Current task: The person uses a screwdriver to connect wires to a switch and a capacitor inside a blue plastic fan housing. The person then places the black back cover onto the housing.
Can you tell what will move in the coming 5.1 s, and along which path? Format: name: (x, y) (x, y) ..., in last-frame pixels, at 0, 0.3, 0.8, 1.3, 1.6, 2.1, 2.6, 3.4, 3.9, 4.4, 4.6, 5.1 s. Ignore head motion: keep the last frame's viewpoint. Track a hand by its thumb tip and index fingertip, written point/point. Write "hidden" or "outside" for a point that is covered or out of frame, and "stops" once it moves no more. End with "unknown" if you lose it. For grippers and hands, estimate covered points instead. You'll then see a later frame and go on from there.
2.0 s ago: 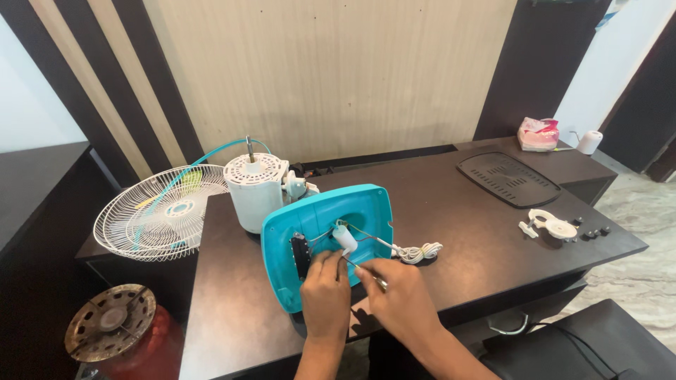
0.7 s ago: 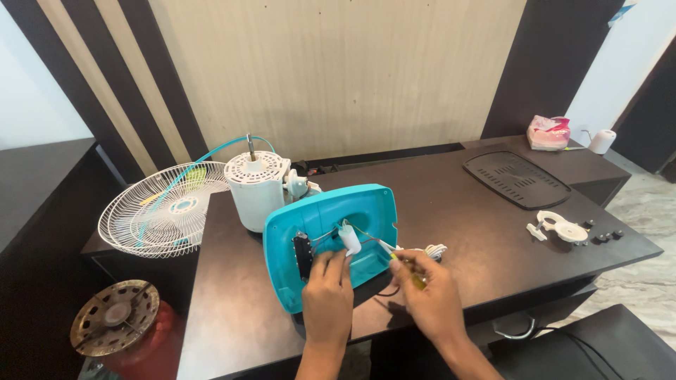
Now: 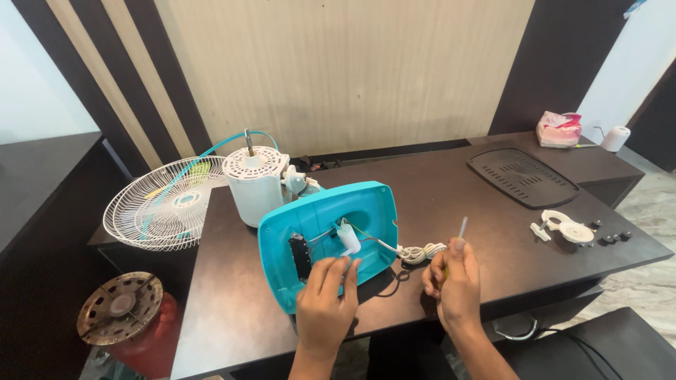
yellow-handled screwdriver: (459, 242) (455, 250) (456, 251) (453, 255) (442, 257) (437, 253) (436, 242) (513, 188) (493, 194) (482, 170) (513, 138) (548, 227)
black vented back cover: (522, 177) (522, 177) (522, 177) (522, 177) (522, 177) (522, 177) (522, 177) (522, 177) (522, 177) (467, 163) (457, 159) (413, 190)
bundled white power cord: (420, 253) (420, 253) (420, 253) (420, 253) (413, 255) (414, 242) (415, 231) (422, 236) stops
left hand: (355, 263)/(346, 259) (329, 276)/(321, 276) (249, 268)/(259, 263) (255, 267)/(272, 269) (260, 270)/(274, 270) (273, 272)/(276, 273) (270, 271)/(273, 272) (242, 273)/(263, 272) (234, 276)/(256, 272) (213, 276)/(240, 269) (180, 288)/(216, 274) (353, 280)/(356, 231)
right hand: (460, 239)/(444, 254) (446, 238)/(442, 269) (446, 238)/(437, 263) (433, 244)/(424, 242) (420, 250)/(411, 246) (420, 244)/(406, 232) (418, 235)/(405, 231) (523, 199)/(526, 198) (505, 203)/(507, 202) (487, 184)/(490, 178) (488, 147)/(485, 148) (505, 230)/(489, 221)

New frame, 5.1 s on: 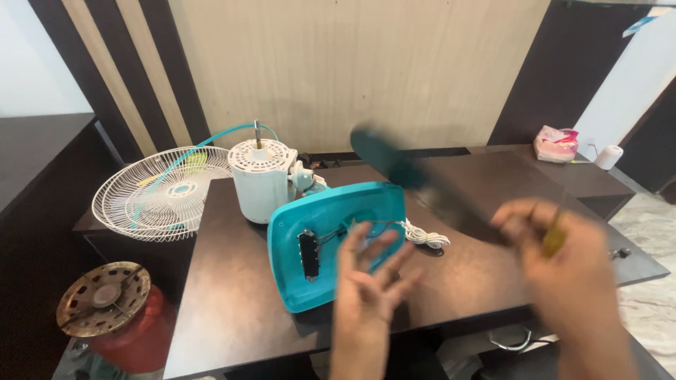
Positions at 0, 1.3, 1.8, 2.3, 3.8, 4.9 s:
yellow-handled screwdriver: (555, 232) (426, 254) (475, 218) (463, 202) (416, 229) (423, 225)
black vented back cover: (428, 188) (320, 212) (376, 227) (391, 237) (340, 252) (341, 254)
left hand: (364, 275)/(364, 227) (332, 253)/(283, 224) (316, 253)/(293, 229) (263, 247)/(257, 225) (275, 239)/(266, 223) (274, 240)/(264, 232)
right hand: (511, 233)/(496, 223) (388, 251)/(401, 206) (441, 219)/(440, 211) (455, 193)/(446, 226) (390, 229)/(404, 226) (392, 226)/(407, 222)

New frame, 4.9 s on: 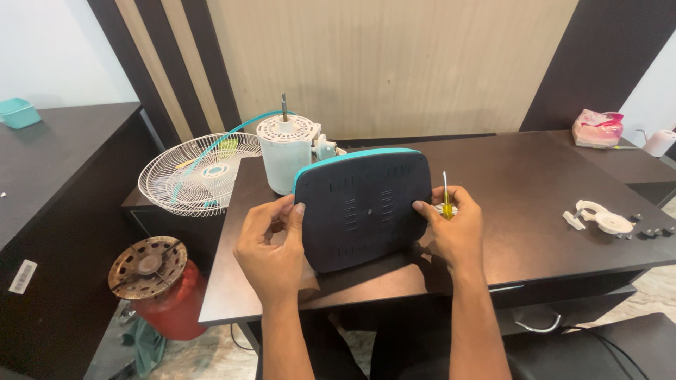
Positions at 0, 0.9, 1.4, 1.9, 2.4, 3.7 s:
yellow-handled screwdriver: (447, 202) (436, 207) (430, 210) (431, 212) (432, 208) (659, 245)
left hand: (301, 206)/(292, 198) (301, 205)/(295, 194) (305, 208)/(302, 204) (306, 207)/(310, 215) (317, 207)/(308, 204) (321, 204)/(310, 209)
right hand: (416, 203)/(431, 198) (414, 201)/(424, 198) (412, 203)/(414, 201) (413, 204)/(409, 204) (411, 203)/(410, 211) (622, 235)/(628, 231)

